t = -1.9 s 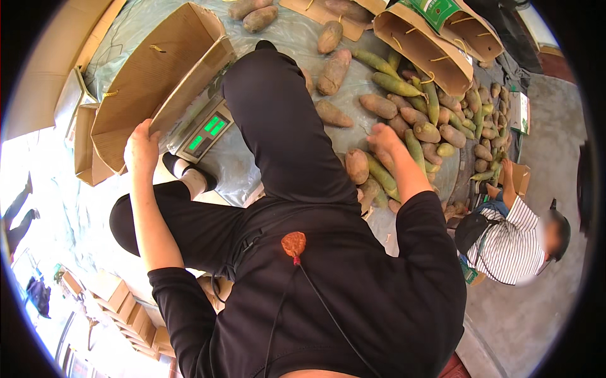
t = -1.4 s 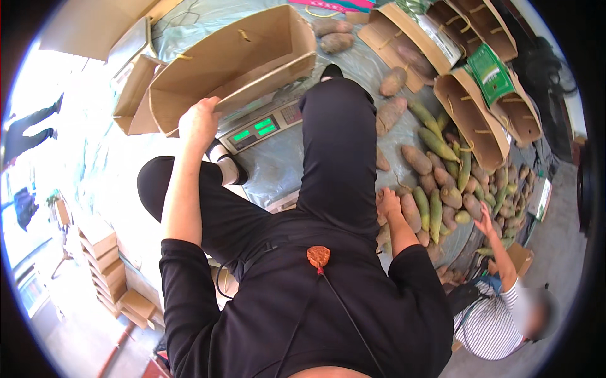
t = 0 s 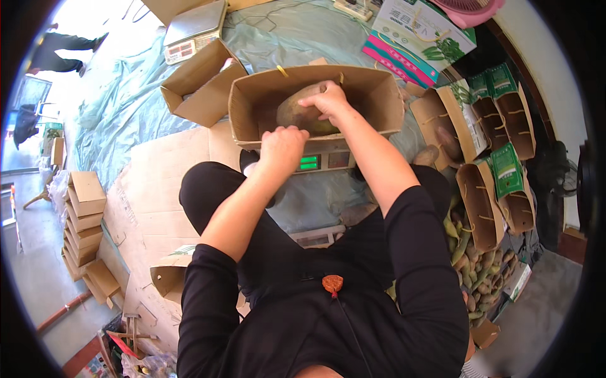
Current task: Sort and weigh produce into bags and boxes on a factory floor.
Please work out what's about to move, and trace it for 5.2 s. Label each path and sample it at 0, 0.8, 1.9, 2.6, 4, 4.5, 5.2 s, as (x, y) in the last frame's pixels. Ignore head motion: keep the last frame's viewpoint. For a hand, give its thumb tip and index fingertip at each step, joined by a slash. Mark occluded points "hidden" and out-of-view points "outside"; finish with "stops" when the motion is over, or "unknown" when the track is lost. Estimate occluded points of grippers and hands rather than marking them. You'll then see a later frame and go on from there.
plump brown radish: (305, 109) (317, 117) stops
left hand: (292, 145)/(298, 141) (289, 137)/(296, 127) (281, 133)/(287, 118) (291, 139)/(294, 130) (286, 135)/(292, 129) (288, 137)/(289, 125) (279, 136)/(282, 124)
right hand: (302, 103)/(315, 90) (433, 96)/(430, 92) (403, 266)/(415, 263) (410, 261)/(420, 256) (401, 110)/(398, 98) (398, 256)/(400, 254) (386, 287)/(398, 286)

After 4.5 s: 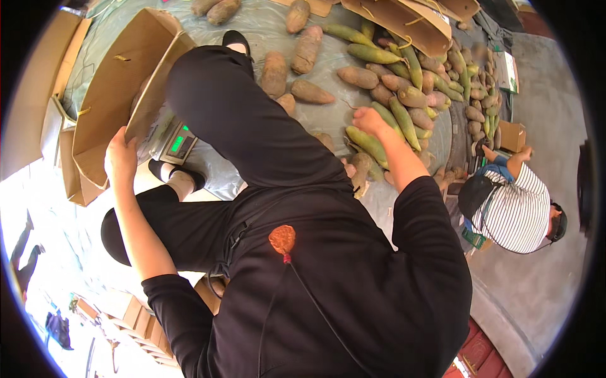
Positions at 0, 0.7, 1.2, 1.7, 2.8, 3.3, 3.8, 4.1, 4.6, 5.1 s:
long green radish: (367, 145) (367, 145) (361, 142) (357, 140) (147, 70) stops
pinkish-brown radish: (347, 168) (347, 168) (347, 168) (347, 168) (347, 168) (347, 168) (347, 168) (348, 172) (361, 161) (279, 22)
left hand: (133, 139)/(128, 130) (129, 145)/(124, 135) (134, 144)/(130, 134) (138, 142)/(135, 134) (140, 141)/(135, 132) (134, 141)/(128, 130) (129, 141)/(122, 129) (132, 145)/(125, 133) (130, 157)/(120, 149) (127, 158)/(126, 156)
right hand: (352, 120)/(354, 117) (374, 154)/(386, 145) (370, 159)/(381, 145) (363, 150)/(366, 147) (162, 32)/(150, 15) (341, 118)/(341, 110) (346, 165)/(348, 157) (344, 180)/(340, 168) (359, 164)/(360, 153) (313, 30)/(308, 24)

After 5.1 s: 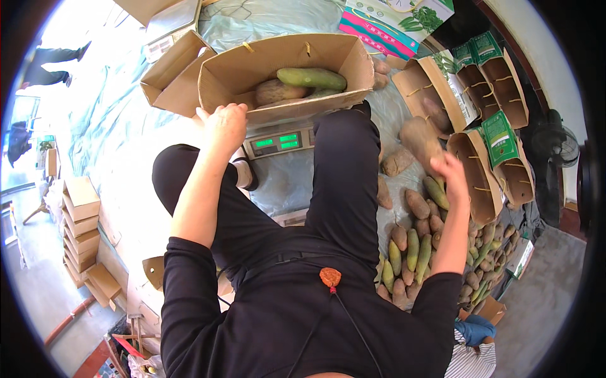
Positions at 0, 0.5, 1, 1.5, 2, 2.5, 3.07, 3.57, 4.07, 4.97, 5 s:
pinkish-brown radish: (421, 144) (295, 76) (243, 105) (243, 105) (243, 105) (243, 105) (243, 105) (243, 105) (243, 105) hidden hidden
long greenish-brown radish: (381, 270) (381, 270) (381, 270) (381, 270) (381, 270) (369, 274) (395, 234) (410, 85) (270, 91) stops
left hand: (241, 119)/(241, 117) (240, 121)/(241, 119) (238, 119)/(240, 113) (235, 119)/(233, 106) (228, 114)/(227, 103) (232, 120)/(230, 105) (235, 122)/(239, 120) (237, 123)/(241, 122) (239, 122)/(244, 124) (238, 124)/(234, 108) (239, 123)/(234, 106)
right hand: (432, 164)/(430, 155) (307, 76)/(314, 74) (387, 94)/(385, 83) (389, 228)/(392, 225) (370, 264)/(380, 256) (359, 274)/(375, 264) (394, 242)/(410, 231) (432, 110)/(454, 93) (301, 79)/(313, 60) (381, 230)/(383, 228) (386, 232)/(387, 230)

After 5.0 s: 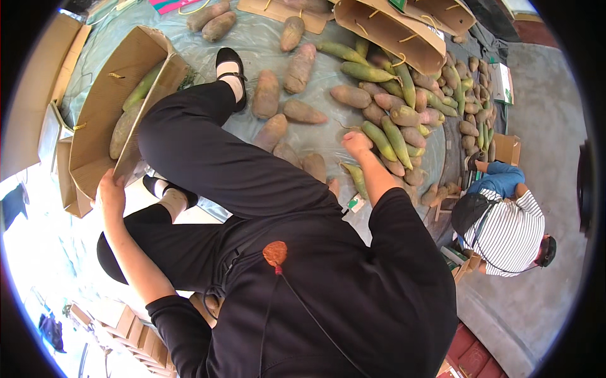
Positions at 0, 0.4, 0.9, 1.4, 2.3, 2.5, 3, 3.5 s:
long green radish: (396, 142) (398, 137) (394, 145) (372, 139) (85, 68) (89, 87) (90, 69) (314, 31)
right hand: (346, 144)/(347, 141) (396, 141)/(403, 134) (392, 149)/(403, 136) (368, 137)/(378, 118) (113, 46)/(105, 12) (117, 67)/(110, 33) (121, 52)/(119, 15) (328, 20)/(340, 4)

